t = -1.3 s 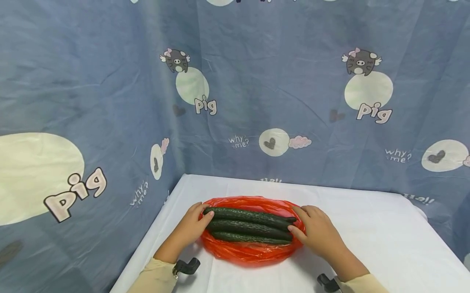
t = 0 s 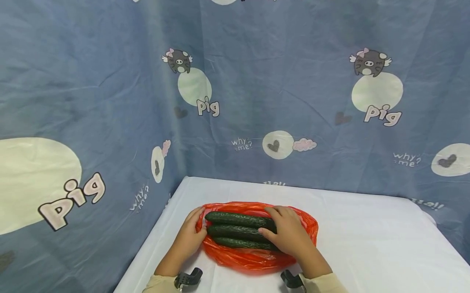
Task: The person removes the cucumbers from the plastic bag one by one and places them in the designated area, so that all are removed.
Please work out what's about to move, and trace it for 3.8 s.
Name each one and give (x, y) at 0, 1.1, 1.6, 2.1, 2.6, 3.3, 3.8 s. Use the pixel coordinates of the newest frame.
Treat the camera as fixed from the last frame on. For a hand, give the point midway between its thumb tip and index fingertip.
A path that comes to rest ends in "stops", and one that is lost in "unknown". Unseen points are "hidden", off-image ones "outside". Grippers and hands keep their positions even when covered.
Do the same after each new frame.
dark green cucumber: (251, 221) (251, 221) (250, 220) (251, 220) (253, 217) (264, 212) (280, 210)
right hand: (253, 218) (238, 223) (240, 219) (241, 220) (244, 217) (254, 211) (268, 209)

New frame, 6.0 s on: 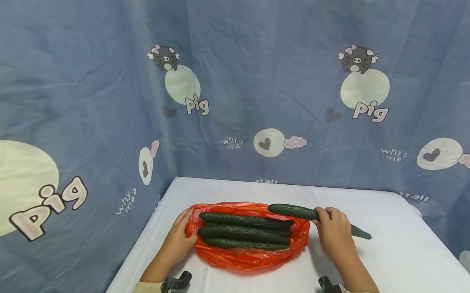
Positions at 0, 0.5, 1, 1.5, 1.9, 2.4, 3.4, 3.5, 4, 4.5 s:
dark green cucumber: (321, 216) (334, 217) (344, 219) (354, 222) (355, 228) (357, 233) stops
right hand: (307, 215) (319, 216) (330, 217) (340, 220) (340, 225) (340, 231) (329, 223) (326, 223) (313, 220) (300, 214)

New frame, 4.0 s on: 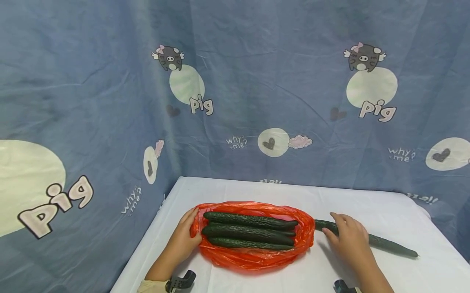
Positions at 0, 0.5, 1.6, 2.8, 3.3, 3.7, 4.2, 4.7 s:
right hand: (318, 220) (304, 215) (257, 218) (237, 232) (237, 232) (237, 232) (238, 230) (239, 227)

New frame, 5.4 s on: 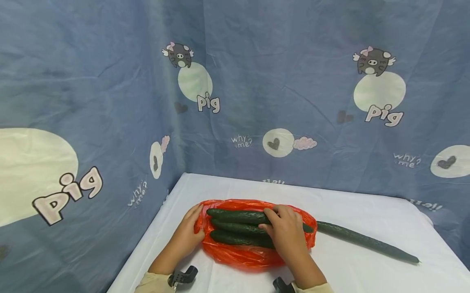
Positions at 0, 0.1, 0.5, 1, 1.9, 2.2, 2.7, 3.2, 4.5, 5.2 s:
dark green cucumber: (265, 218) (270, 218) (287, 219) (307, 221) (347, 231) (358, 234) (371, 240) (369, 247) stops
right hand: (254, 219) (258, 218) (274, 218) (294, 220) (331, 230) (342, 232) (356, 238) (354, 244) (338, 233) (298, 225)

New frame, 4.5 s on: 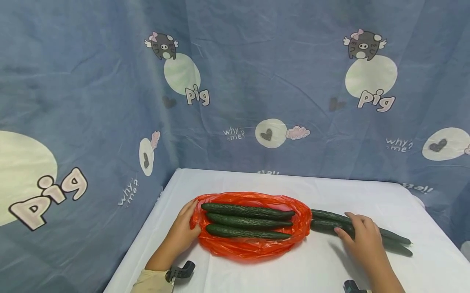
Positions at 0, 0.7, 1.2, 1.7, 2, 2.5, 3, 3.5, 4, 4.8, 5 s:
right hand: (332, 220) (293, 214) (269, 210) (259, 207) (255, 208) (245, 210) (245, 212) (245, 211) (246, 211) stops

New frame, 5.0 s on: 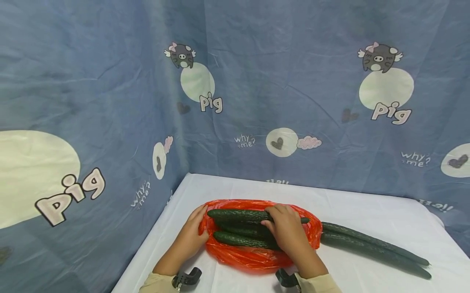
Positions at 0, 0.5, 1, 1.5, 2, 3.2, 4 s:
dark green cucumber: (258, 215) (268, 215) (282, 217) (299, 222) (321, 228) (378, 245) (385, 255)
right hand: (256, 216) (265, 216) (279, 218) (297, 223) (317, 229) (370, 245) (378, 256)

